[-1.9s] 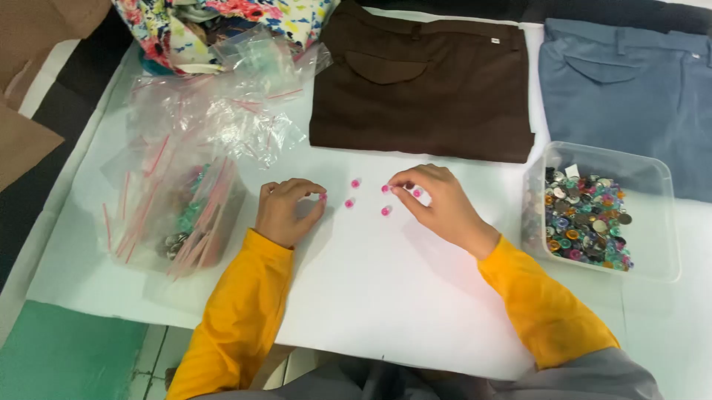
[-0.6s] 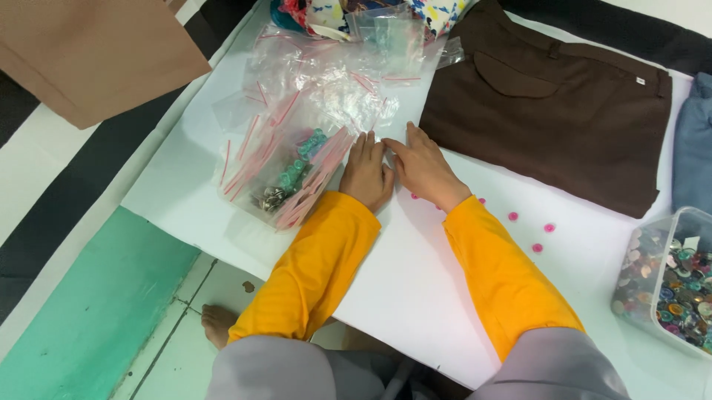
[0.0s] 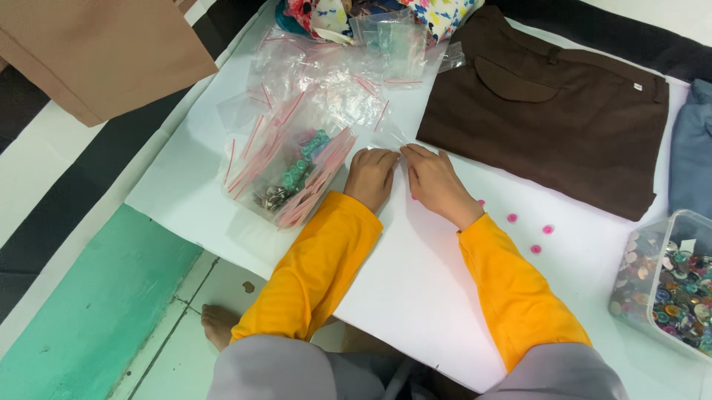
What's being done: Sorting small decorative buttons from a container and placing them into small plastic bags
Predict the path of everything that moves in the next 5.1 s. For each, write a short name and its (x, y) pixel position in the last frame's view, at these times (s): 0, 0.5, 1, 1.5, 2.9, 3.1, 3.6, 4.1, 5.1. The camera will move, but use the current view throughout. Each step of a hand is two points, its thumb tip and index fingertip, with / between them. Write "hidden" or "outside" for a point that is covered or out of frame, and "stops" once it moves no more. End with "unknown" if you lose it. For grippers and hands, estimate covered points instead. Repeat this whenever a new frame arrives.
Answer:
small clear zip bag: (386, 142) (437, 135) (450, 144) (463, 193) (454, 175) (454, 176) (450, 177) (451, 174) (442, 152)
left hand: (390, 169)/(398, 155) (419, 153)/(420, 147) (465, 186)/(485, 166) (480, 203)/(486, 171) (465, 181)/(463, 151) (465, 183)/(468, 155) (465, 189)/(459, 148) (470, 189)/(459, 145) (452, 181)/(448, 130)
right hand: (410, 165)/(403, 149) (449, 162)/(446, 143) (469, 179)/(458, 160) (470, 187)/(472, 197) (469, 181)/(470, 168) (470, 180)/(465, 171) (466, 186)/(467, 183) (470, 186)/(460, 178) (449, 181)/(440, 158)

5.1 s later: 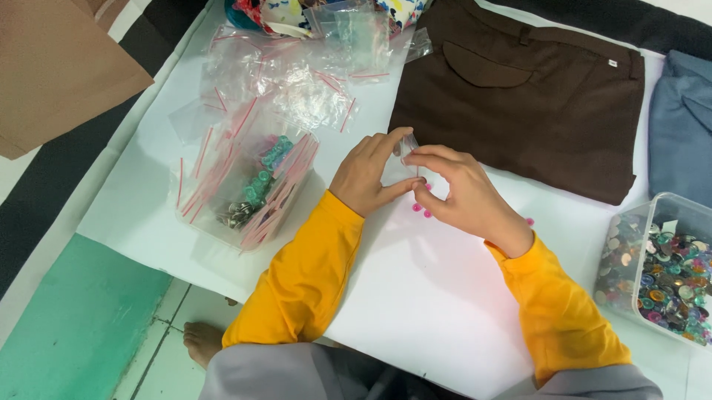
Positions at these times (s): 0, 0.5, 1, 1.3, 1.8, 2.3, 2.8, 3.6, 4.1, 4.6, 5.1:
small clear zip bag: (406, 153) (380, 133) (394, 179) (417, 214) (380, 162) (383, 160) (408, 197) (394, 184) (383, 159) (455, 206) (460, 213)
pink button: (428, 212) (428, 212) (428, 212) (428, 212) (428, 212) (428, 212) (428, 212) (428, 212) (464, 207) (514, 199) hidden
pink button: (417, 207) (417, 207) (417, 207) (417, 207) (417, 207) (437, 197) (462, 184) hidden hidden hidden hidden
pink button: hidden hidden hidden (447, 198) (383, 184) (387, 183) (390, 216) hidden hidden hidden hidden
left hand: (420, 182)/(411, 129) (390, 141)/(384, 110) (388, 155)/(424, 155) (418, 213)/(455, 201) (367, 138)/(409, 127) (369, 132)/(412, 124) (401, 170)/(445, 183) (383, 156)/(433, 159) (369, 131)/(408, 127) (455, 184)/(492, 192) (455, 189)/(492, 204)
right hand: (415, 185)/(404, 161) (392, 206)/(384, 197) (436, 222)/(424, 212) (446, 206)/(439, 193) (445, 204)/(438, 180) (422, 211)/(413, 200) (458, 191)/(459, 178) (463, 181)/(457, 161) (430, 224)/(421, 210) (504, 201)/(497, 191) (509, 196)/(497, 189)

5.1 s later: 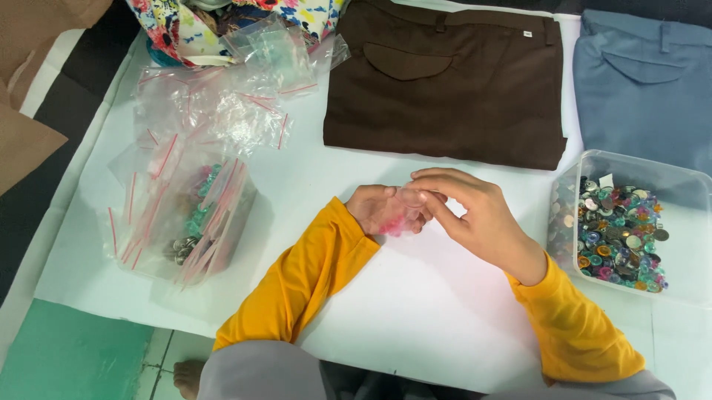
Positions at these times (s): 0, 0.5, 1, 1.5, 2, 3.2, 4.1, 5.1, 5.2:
small clear zip bag: (400, 212) (378, 174) (396, 192) (406, 223) (401, 209) (416, 206) (359, 170) (382, 192) (381, 191)
pink button: (467, 224) (467, 224) (467, 224) (467, 224) (467, 224) (449, 187) hidden hidden hidden
left hand: (392, 189)/(430, 198) (357, 146)/(400, 140) (392, 173)/(424, 163) (406, 232)/(440, 215) (401, 190)/(441, 194) (426, 219)/(441, 182) (333, 139)/(381, 133) (360, 160)/(412, 158) (352, 161)/(403, 153)
right hand: (424, 192)/(411, 187) (427, 222)/(428, 201) (420, 228)/(421, 218) (427, 217)/(420, 203) (461, 200)/(461, 182) (444, 194)/(440, 183) (397, 218)/(393, 207) (410, 198)/(418, 165) (399, 209)/(398, 196)

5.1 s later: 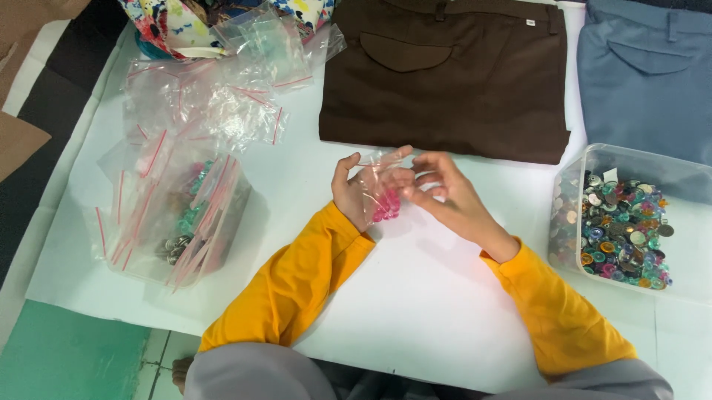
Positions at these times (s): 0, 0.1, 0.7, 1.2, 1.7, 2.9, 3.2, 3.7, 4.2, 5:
small clear zip bag: (378, 188) (377, 186) (410, 163) (413, 173) (411, 169) (412, 174) (417, 167) (403, 172) (410, 174) (431, 174)
left hand: (355, 155)/(409, 152) (347, 156)/(400, 147) (413, 190)/(414, 173) (415, 194)/(416, 182) (409, 189)/(409, 180) (419, 209)/(415, 179) (417, 205)/(414, 179) (416, 205)/(412, 183) (420, 203)/(418, 184) (415, 192)/(414, 179)
right hand: (407, 194)/(415, 159) (395, 206)/(395, 192) (423, 184)/(422, 184) (420, 193)/(419, 181) (422, 196)/(421, 178) (425, 188)/(427, 170) (426, 184)/(430, 166) (421, 192)/(422, 173) (428, 194)/(425, 174) (427, 182)/(426, 172)

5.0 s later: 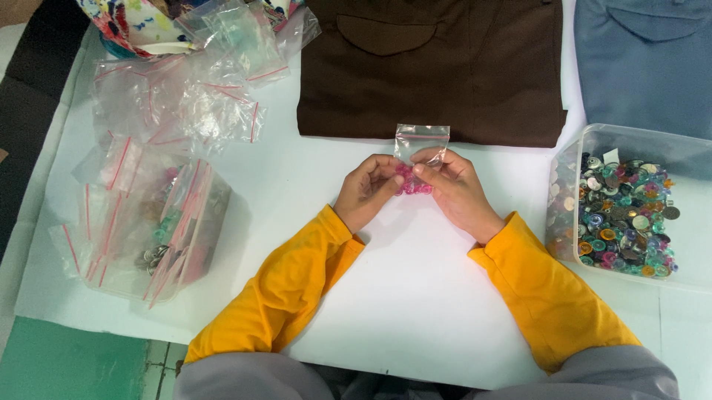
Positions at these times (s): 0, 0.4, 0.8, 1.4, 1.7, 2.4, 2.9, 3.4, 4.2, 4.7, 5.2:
left hand: (403, 180)/(401, 165) (402, 176)/(399, 171) (398, 170)/(398, 165) (402, 184)/(397, 172) (404, 179)/(402, 167) (403, 189)/(401, 173) (410, 190)/(403, 173) (407, 181)/(402, 178) (395, 170)/(394, 169) (395, 167)/(395, 164) (411, 188)/(407, 169)

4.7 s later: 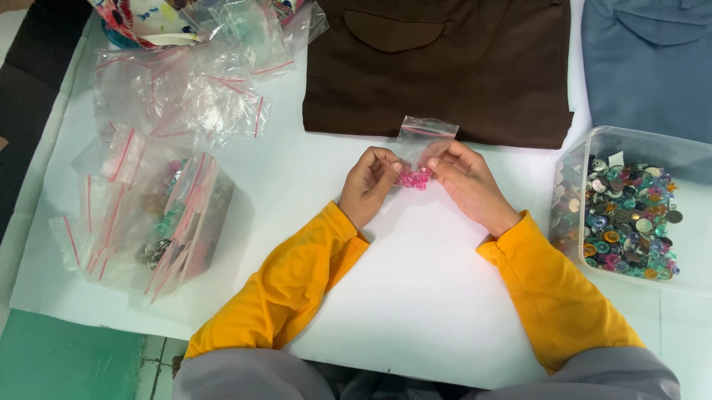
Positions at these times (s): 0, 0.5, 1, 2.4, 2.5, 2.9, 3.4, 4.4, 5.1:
small clear zip bag: (422, 152) (416, 159) (417, 156) (419, 165) (419, 164) (407, 183) (410, 187) (410, 193) (410, 199)
left hand: (400, 165)/(399, 162) (415, 186)/(411, 168) (417, 189)/(413, 170) (411, 182)/(410, 176) (410, 181)/(409, 175) (396, 167)/(400, 167) (395, 161)/(397, 160) (404, 171)/(401, 171) (404, 170)/(404, 171)
right hand: (428, 160)/(427, 152) (426, 166)/(432, 157) (428, 165)/(434, 151) (423, 173)/(424, 153) (427, 170)/(425, 150) (419, 185)/(415, 177) (429, 158)/(429, 158) (420, 169)/(424, 168) (415, 174)/(414, 171)

